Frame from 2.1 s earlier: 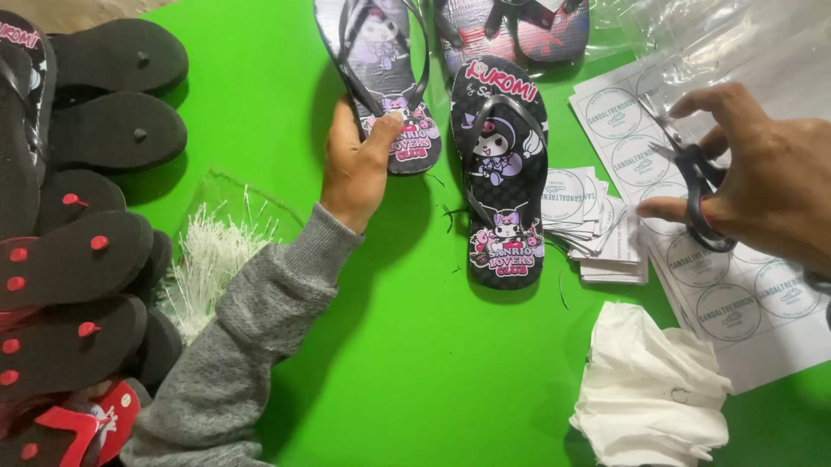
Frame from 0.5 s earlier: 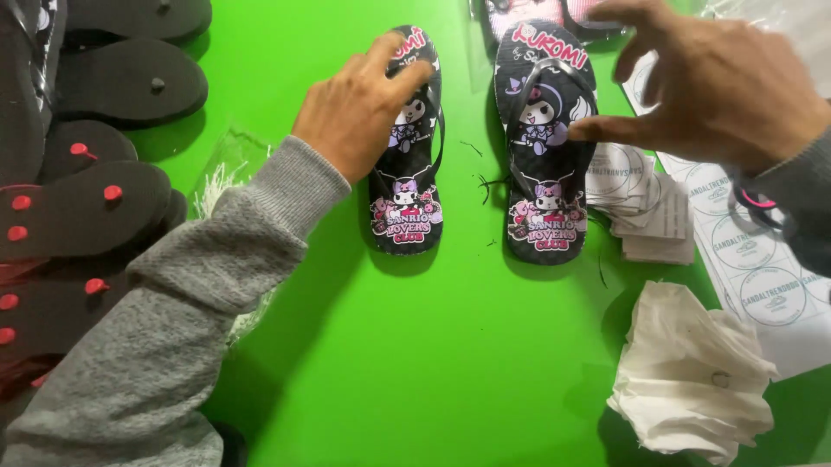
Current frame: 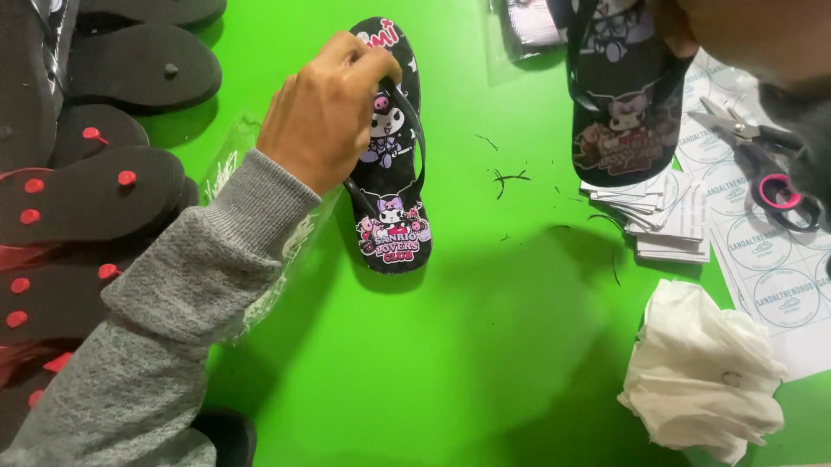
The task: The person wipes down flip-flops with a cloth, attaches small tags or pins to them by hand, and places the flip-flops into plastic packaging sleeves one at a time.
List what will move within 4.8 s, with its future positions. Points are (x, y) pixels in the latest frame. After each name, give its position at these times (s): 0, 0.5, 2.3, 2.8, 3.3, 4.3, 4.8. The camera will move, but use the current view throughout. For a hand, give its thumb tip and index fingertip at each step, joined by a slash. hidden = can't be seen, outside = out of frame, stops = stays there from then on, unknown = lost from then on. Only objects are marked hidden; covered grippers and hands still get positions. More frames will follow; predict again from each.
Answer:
black Kuromi flip-flop: (387, 145) (387, 184) (443, 42) (353, 113) (285, 164) (271, 194) (284, 182)
black Kuromi flip-flop: (537, 110) (497, 50) (534, 56) (416, 80) (329, 100) (315, 131) (352, 115)
white wiping cloth: (701, 374) (701, 374) (701, 374) (701, 374) (686, 388) (459, 239) (430, 63)
left hand: (370, 93)/(387, 76) (373, 133)/(369, 98) (517, 27)/(439, 21) outside/(321, 25) outside (252, 42)/(220, 61) (235, 48)/(212, 66)

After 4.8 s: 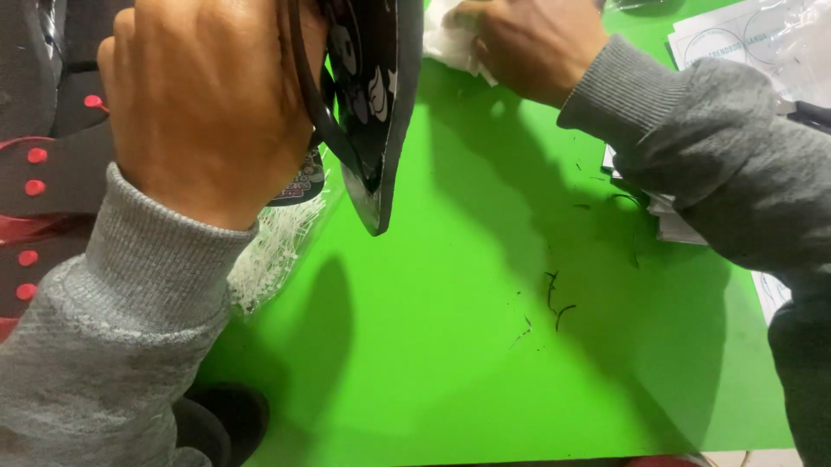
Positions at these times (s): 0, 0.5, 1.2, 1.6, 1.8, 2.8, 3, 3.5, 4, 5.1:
black Kuromi flip-flop: (301, 162) (312, 161) (379, 178) (400, 190) (397, 185) (418, 144) (418, 145) (426, 153) (427, 174) (432, 171)
black Kuromi flip-flop: (377, 91) (390, 95) (475, 111) (503, 132) (490, 123) (520, 109) stops
white wiping cloth: (454, 36) (584, 403) (662, 369) (647, 283) (742, 438) (591, 261) (609, 373) outside (525, 231) (447, 357)
left hand: (252, 14)/(226, 34) (307, 43)/(287, 57) outside/(399, 17) (421, 21)/(423, 47) (420, 13)/(412, 30) (440, 37)/(409, 66) (443, 50)/(399, 68) (460, 72)/(401, 77) (425, 123)/(421, 67) (457, 196)/(423, 85)
right hand: (480, 33)/(467, 16) (604, 387)/(586, 387) (672, 361)/(642, 340) (681, 314)/(636, 261) (732, 407)/(704, 410) (627, 276)/(573, 246) (638, 380)/(588, 358) (776, 449)/outside (537, 242)/(505, 205) (485, 346)/(452, 336)

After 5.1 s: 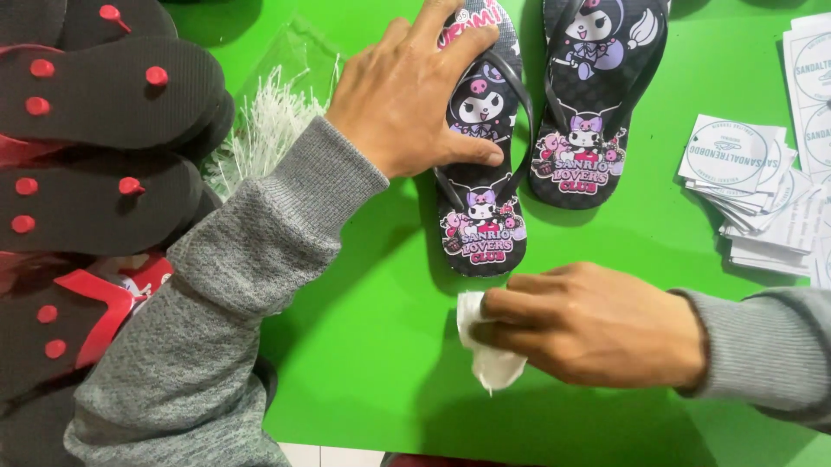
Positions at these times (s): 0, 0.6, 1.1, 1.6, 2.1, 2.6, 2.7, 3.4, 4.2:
black Kuromi flip-flop: (480, 136) (479, 133) (478, 141) (478, 142) (480, 134) (464, 177) (454, 177) (441, 215) (468, 129)
white wiping cloth: (488, 340) (529, 248) (488, 46) (536, 275) (592, 44) (529, 98) (501, 129) (399, 148) hidden
left hand: (503, 168)/(488, 36) (545, 95)/(458, 29) (452, 118)/(450, 28) (455, 111)/(448, 35) (505, 165)/(468, 31) (492, 222)/(516, 182) (494, 240)/(516, 194) (496, 238)/(510, 198) (470, 135)/(475, 77)
right hand: (512, 330)/(479, 316) (561, 249)/(510, 235) (511, 63)/(501, 47) (569, 283)/(531, 261) (606, 68)/(597, 19) (560, 114)/(528, 81) (528, 141)/(489, 125) (410, 153)/(389, 151) unknown

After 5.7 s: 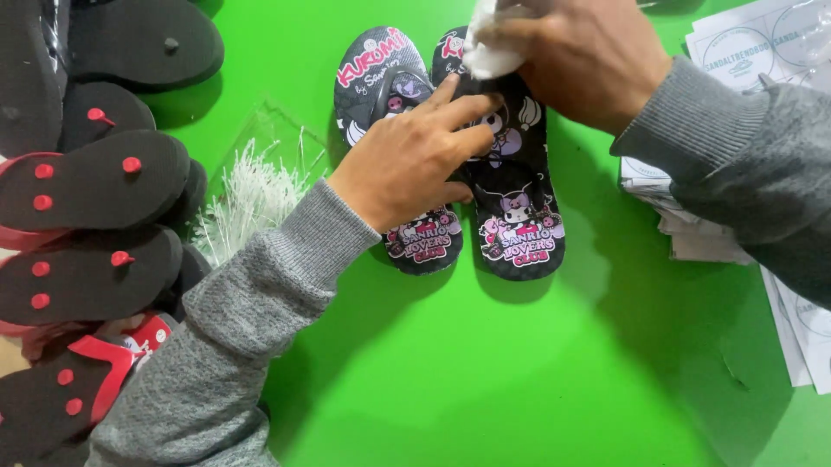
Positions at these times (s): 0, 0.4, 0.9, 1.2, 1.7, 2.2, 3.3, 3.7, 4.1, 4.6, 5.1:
black Kuromi flip-flop: (504, 156) (501, 153) (505, 153) (507, 151) (511, 155) (505, 149) (513, 140) (522, 149) (520, 148) (534, 71) (511, 59)
white wiping cloth: (491, 42) (557, 181) (550, 242) (569, 200) (553, 212) (556, 208) (477, 211) (559, 307) (542, 275) (547, 255) (553, 234)
left hand: (465, 193)/(479, 139) (465, 194)/(480, 133) (456, 158)/(488, 120) (430, 129)/(503, 85) (456, 146)/(532, 72) (500, 131)/(525, 73) (512, 125)/(524, 75) (509, 126)/(522, 78) (507, 119)/(520, 75) (490, 47)/(492, 17) (484, 38)/(477, 19)
right hand: (514, 44)/(492, 19) (593, 198)/(545, 172) (591, 254)/(539, 224) (607, 222)/(546, 192) (595, 223)/(535, 198) (597, 217)/(534, 196) (503, 210)/(478, 189) (604, 315)/(548, 289) (584, 281)/(538, 266) (669, 24)/outside (589, 238)/(571, 238)

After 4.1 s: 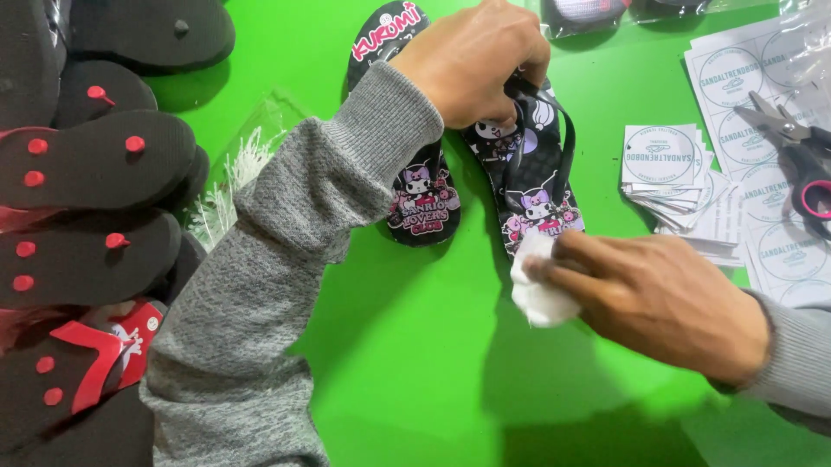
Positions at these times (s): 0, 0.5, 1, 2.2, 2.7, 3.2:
black Kuromi flip-flop: (526, 153) (548, 77) (525, 65) (501, 148) (502, 148) (519, 142)
white wiping cloth: (543, 279) (549, 258) (555, 239) (597, 63) (597, 268) (700, 367)
left hand: (512, 125)/(528, 83) (503, 53)/(508, 23) (497, 43)/(492, 24) (488, 89)/(519, 88) (484, 78)/(511, 86) (497, 75)/(533, 70)
right hand: (583, 286)/(539, 269) (673, 41)/(660, 5) (590, 244)/(572, 244) (626, 62)/(605, 70) (623, 289)/(594, 250) (738, 388)/(678, 351)

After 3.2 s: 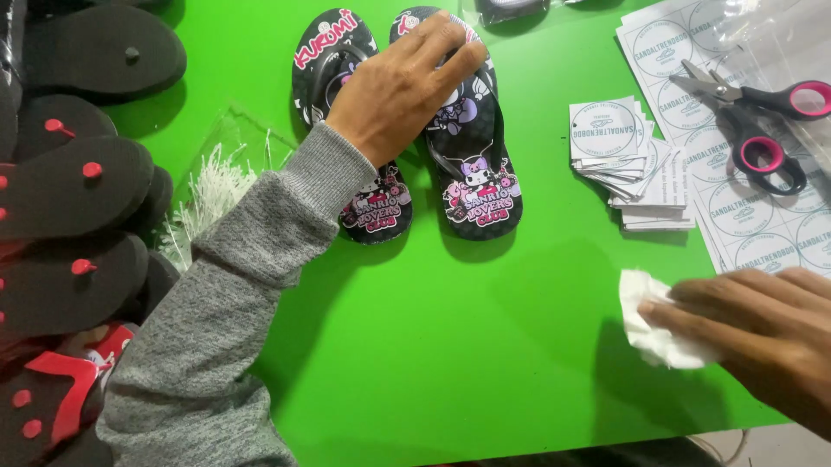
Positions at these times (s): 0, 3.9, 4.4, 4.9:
white wiping cloth: (660, 322) (589, 279) stops
left hand: (440, 66)/(470, 57) (312, 230)/(266, 144) (334, 248)/(249, 146) (330, 250)/(247, 146)

